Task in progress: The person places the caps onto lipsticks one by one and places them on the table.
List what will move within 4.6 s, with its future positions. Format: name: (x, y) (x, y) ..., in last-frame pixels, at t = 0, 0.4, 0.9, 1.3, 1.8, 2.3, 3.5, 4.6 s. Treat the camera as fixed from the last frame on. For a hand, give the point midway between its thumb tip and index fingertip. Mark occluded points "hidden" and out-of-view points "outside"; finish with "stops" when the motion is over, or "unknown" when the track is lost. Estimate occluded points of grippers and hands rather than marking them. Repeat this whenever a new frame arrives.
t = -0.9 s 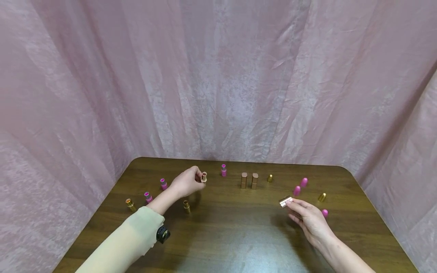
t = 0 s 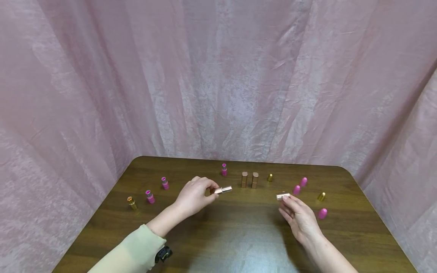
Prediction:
square rose-gold lipstick base: (223, 190) (234, 193) (241, 195) (240, 196) (239, 197) (239, 199) (236, 192) (233, 184)
square rose-gold lipstick cap: (283, 196) (270, 195) (261, 195) (257, 196) (253, 197) (251, 200) (239, 186) (233, 176)
left hand: (216, 193) (227, 194) (235, 196) (236, 197) (237, 198) (238, 199) (235, 192) (231, 182)
right hand: (281, 196) (270, 194) (260, 194) (256, 195) (251, 196) (249, 197) (267, 190) (290, 209)

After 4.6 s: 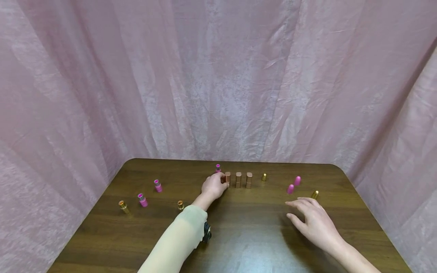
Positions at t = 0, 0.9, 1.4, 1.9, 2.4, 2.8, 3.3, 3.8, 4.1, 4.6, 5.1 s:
gold bullet-shaped lipstick cap: (315, 195) (315, 195) (315, 195) (315, 195) (315, 194) (319, 189) (307, 185) (283, 189) (270, 191) (265, 195) (263, 197)
left hand: (226, 182) (224, 168) (239, 201) (257, 230) (260, 237) (256, 232) (214, 204) (177, 201) (176, 206) (179, 210) (181, 207)
right hand: (284, 209) (322, 191) (322, 192) (314, 194) (311, 194) (315, 188) (303, 183) (279, 188) (267, 189) (261, 194) (259, 197)

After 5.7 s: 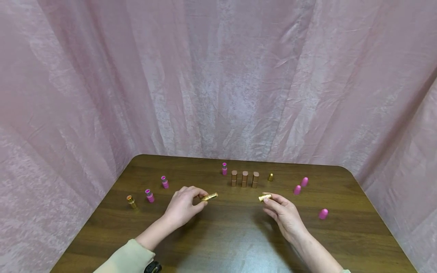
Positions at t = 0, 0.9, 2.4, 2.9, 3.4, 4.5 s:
round gold lipstick base: (210, 197) (234, 196) (236, 199) (237, 202) (227, 197) (224, 182)
gold bullet-shaped lipstick cap: (265, 197) (254, 196) (247, 199) (244, 199) (231, 192) (225, 176)
left hand: (205, 200) (229, 196) (235, 200) (234, 204) (227, 197) (223, 180)
right hand: (261, 197) (251, 195) (243, 198) (240, 198) (246, 197) (276, 206)

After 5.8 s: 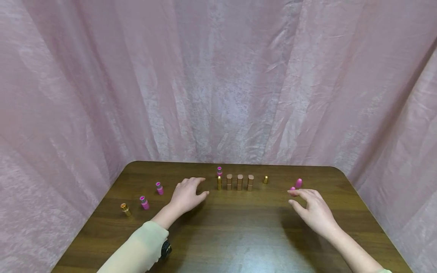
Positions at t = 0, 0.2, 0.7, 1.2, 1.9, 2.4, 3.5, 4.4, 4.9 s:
pink lipstick base: (144, 202) (144, 202) (144, 202) (144, 202) (144, 202) (144, 202) hidden (145, 204) (165, 204)
pink rounded lipstick cap: (318, 214) (318, 214) (318, 214) (318, 213) (318, 212) (322, 212) (295, 206) (277, 213) (279, 213)
left hand: (205, 185) (209, 191) (236, 214) (261, 236) (266, 240) (260, 235) (176, 192) (145, 204) (161, 204)
right hand: (286, 196) (296, 193) (314, 198) (313, 211) (313, 211) (317, 210) (291, 205) (273, 211) (275, 211)

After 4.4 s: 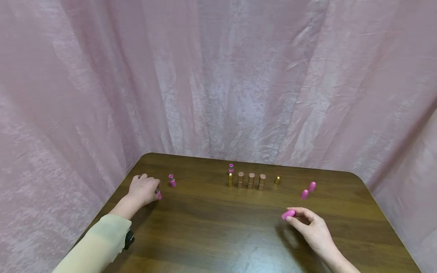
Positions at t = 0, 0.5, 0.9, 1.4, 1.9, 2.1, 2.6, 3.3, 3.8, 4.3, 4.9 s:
pink lipstick base: (158, 194) (177, 196) (214, 209) (223, 215) (222, 216) (223, 216) (222, 215) (221, 199) (232, 198) (244, 194) (245, 194)
pink rounded lipstick cap: (289, 215) (290, 214) (292, 215) (293, 217) (299, 208) (303, 206) (304, 207) (300, 205) (289, 201) (270, 196) (260, 195)
left hand: (158, 194) (173, 195) (210, 209) (220, 216) (218, 219) (219, 219) (221, 219) (218, 203) (228, 198) (240, 193) (243, 194)
right hand: (284, 212) (286, 212) (288, 213) (289, 215) (295, 206) (300, 204) (303, 204) (299, 202) (287, 198) (267, 194) (257, 195)

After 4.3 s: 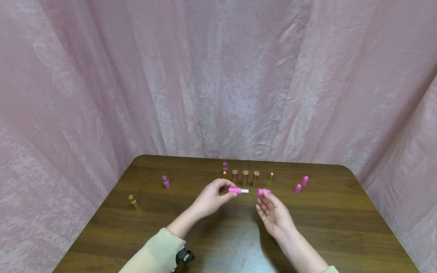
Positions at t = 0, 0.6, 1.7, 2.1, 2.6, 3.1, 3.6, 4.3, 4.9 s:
pink lipstick base: (238, 191) (239, 191) (240, 196) (235, 199) (220, 190) (216, 181) stops
pink rounded lipstick cap: (264, 192) (254, 192) (251, 197) (246, 197) (222, 184) (215, 175) stops
left hand: (234, 191) (237, 191) (238, 196) (234, 200) (220, 190) (214, 180) (215, 180) (209, 177) (207, 174)
right hand: (261, 191) (251, 192) (247, 195) (241, 196) (242, 199) (256, 205) (256, 206) (266, 205) (303, 191)

